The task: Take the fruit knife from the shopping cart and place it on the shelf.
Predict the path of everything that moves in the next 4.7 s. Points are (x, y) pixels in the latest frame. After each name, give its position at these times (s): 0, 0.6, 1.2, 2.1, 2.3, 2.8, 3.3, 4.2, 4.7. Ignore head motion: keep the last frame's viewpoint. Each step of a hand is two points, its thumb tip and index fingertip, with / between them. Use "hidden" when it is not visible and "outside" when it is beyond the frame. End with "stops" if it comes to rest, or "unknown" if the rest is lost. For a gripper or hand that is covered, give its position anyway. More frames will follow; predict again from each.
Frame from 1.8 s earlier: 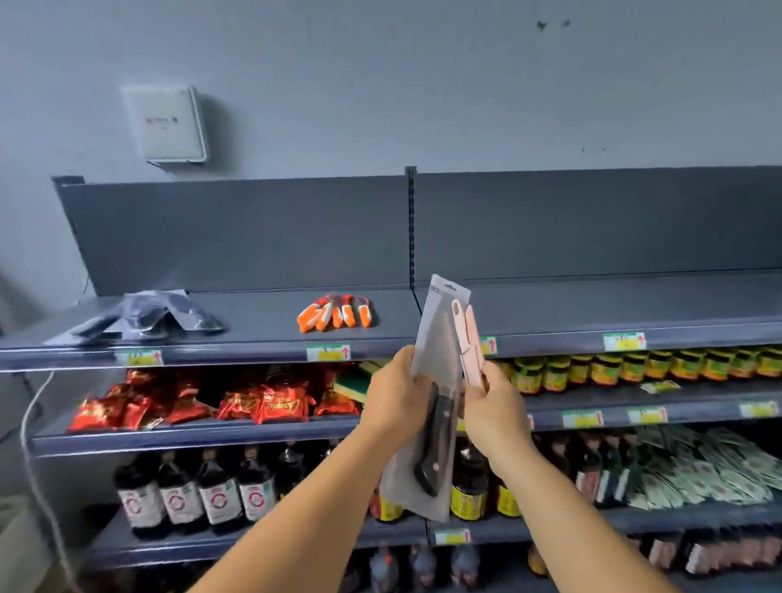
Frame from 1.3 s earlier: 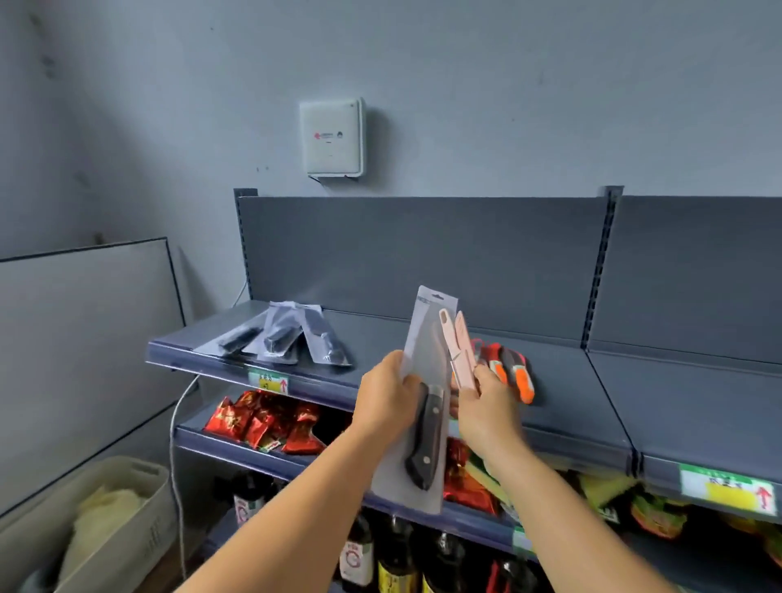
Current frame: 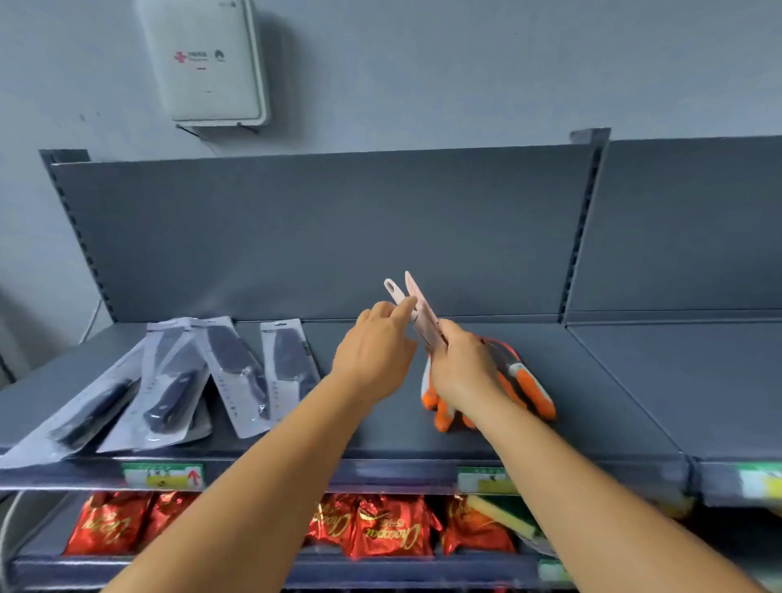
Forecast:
pair of pink fruit knives: (420, 314) (685, 347) (717, 373) hidden hidden hidden hidden hidden hidden
left hand: (410, 333)/(413, 292) (693, 397)/(714, 347) (741, 402)/(753, 366) unknown
right hand: (443, 343)/(428, 340) (727, 365)/(708, 363) outside/(770, 360) unknown

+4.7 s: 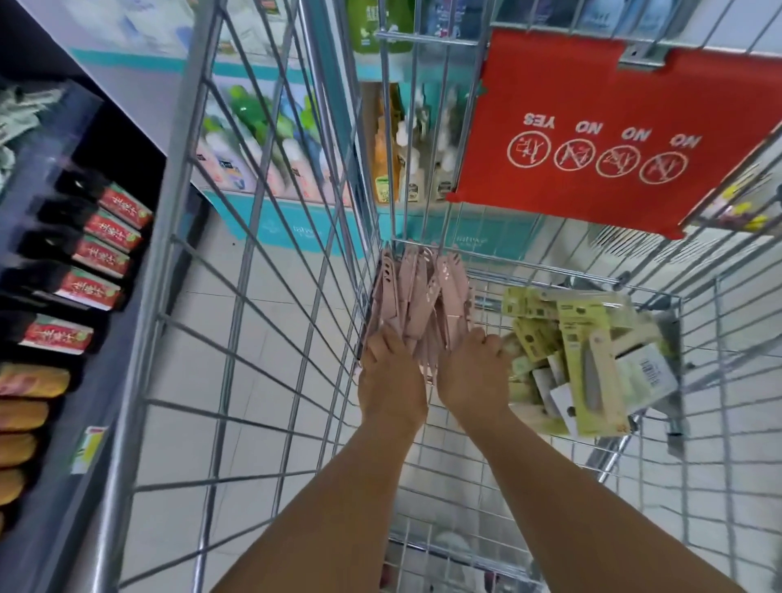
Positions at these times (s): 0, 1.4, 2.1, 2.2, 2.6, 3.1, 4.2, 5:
bunch of pink fruit knives: (391, 306) (408, 289) hidden hidden hidden hidden hidden hidden
bunch of pink fruit knives: (453, 306) (599, 291) hidden hidden hidden hidden hidden hidden
left hand: (409, 376)/(379, 318) (392, 475)/(380, 393) unknown
right hand: (449, 350)/(472, 341) (603, 460)/(560, 422) unknown

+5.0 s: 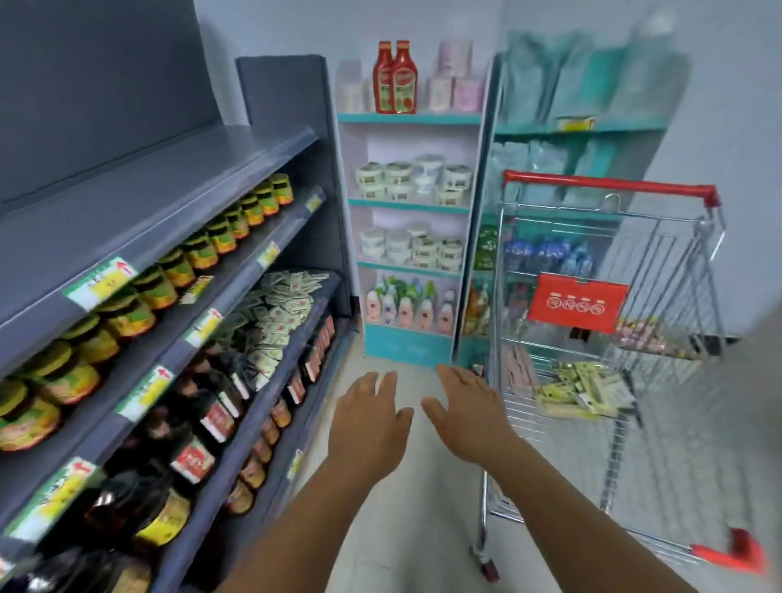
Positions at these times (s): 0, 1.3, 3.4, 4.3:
bunch of pink fruit knives: hidden hidden (530, 363) (480, 221)
bunch of pink fruit knives: hidden hidden (543, 375) (510, 225)
left hand: (410, 399)/(391, 361) (536, 366)/(520, 346) (530, 384)/(533, 389) (465, 283)/(462, 275)
right hand: (423, 391)/(437, 358) (556, 363)/(559, 361) (548, 399)/(544, 404) (509, 259)/(500, 264)

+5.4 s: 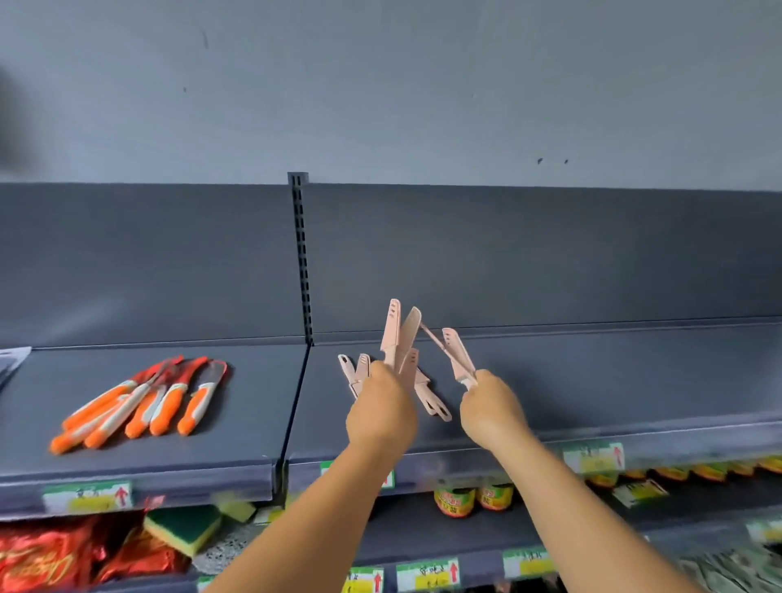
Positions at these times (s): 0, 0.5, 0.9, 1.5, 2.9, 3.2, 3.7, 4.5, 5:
bunch of pink fruit knives: (400, 345) (391, 358) (387, 362) (381, 396) hidden hidden hidden hidden hidden
bunch of pink fruit knives: (456, 358) (426, 368) (425, 368) (426, 400) hidden hidden hidden hidden hidden
left hand: (391, 392)/(386, 367) (394, 406)/(375, 367) (404, 388)/(381, 355) outside/(595, 564) unknown
right hand: (476, 392)/(471, 383) (447, 394)/(449, 379) (432, 377)/(446, 360) outside unknown

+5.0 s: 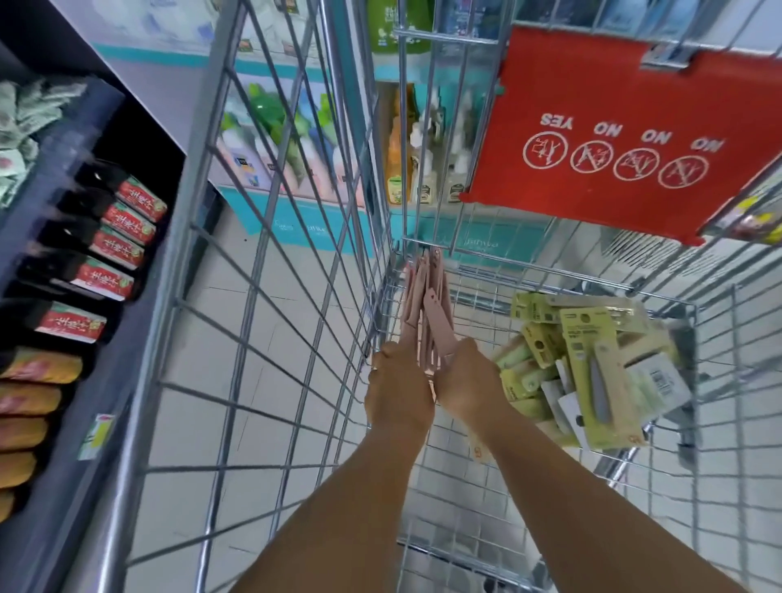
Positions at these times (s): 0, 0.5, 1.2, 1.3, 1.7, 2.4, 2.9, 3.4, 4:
bunch of pink fruit knives: (440, 325) (480, 337) hidden hidden hidden hidden hidden hidden hidden
left hand: (405, 377)/(401, 341) (388, 416)/(394, 364) unknown
right hand: (449, 367)/(455, 354) (485, 401)/(479, 380) unknown

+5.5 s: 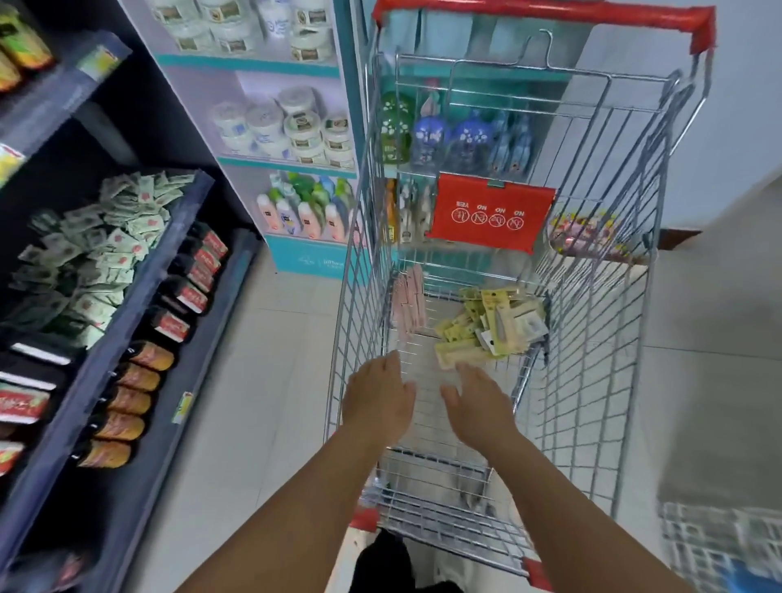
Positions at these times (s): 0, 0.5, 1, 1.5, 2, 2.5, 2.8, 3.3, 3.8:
bunch of pink fruit knives: (402, 303) (402, 303) (402, 303) (400, 299) (399, 303) (400, 290) (360, 251) outside hidden
bunch of pink fruit knives: (417, 298) (417, 298) (417, 298) (416, 291) (422, 295) (438, 291) (407, 248) (12, 165) hidden
left hand: (411, 374)/(395, 345) (413, 328)/(395, 303) (413, 321)/(392, 302) (403, 331)/(396, 295) (402, 339)/(395, 294) (393, 346)/(404, 271) (363, 316)/(341, 251) outside unknown
right hand: (445, 378)/(458, 358) (437, 320)/(449, 309) (424, 310)/(433, 300) (416, 311)/(424, 302) (428, 320)/(432, 317) (437, 318)/(439, 325) (408, 295)/(406, 299) (56, 243)/(74, 234) unknown

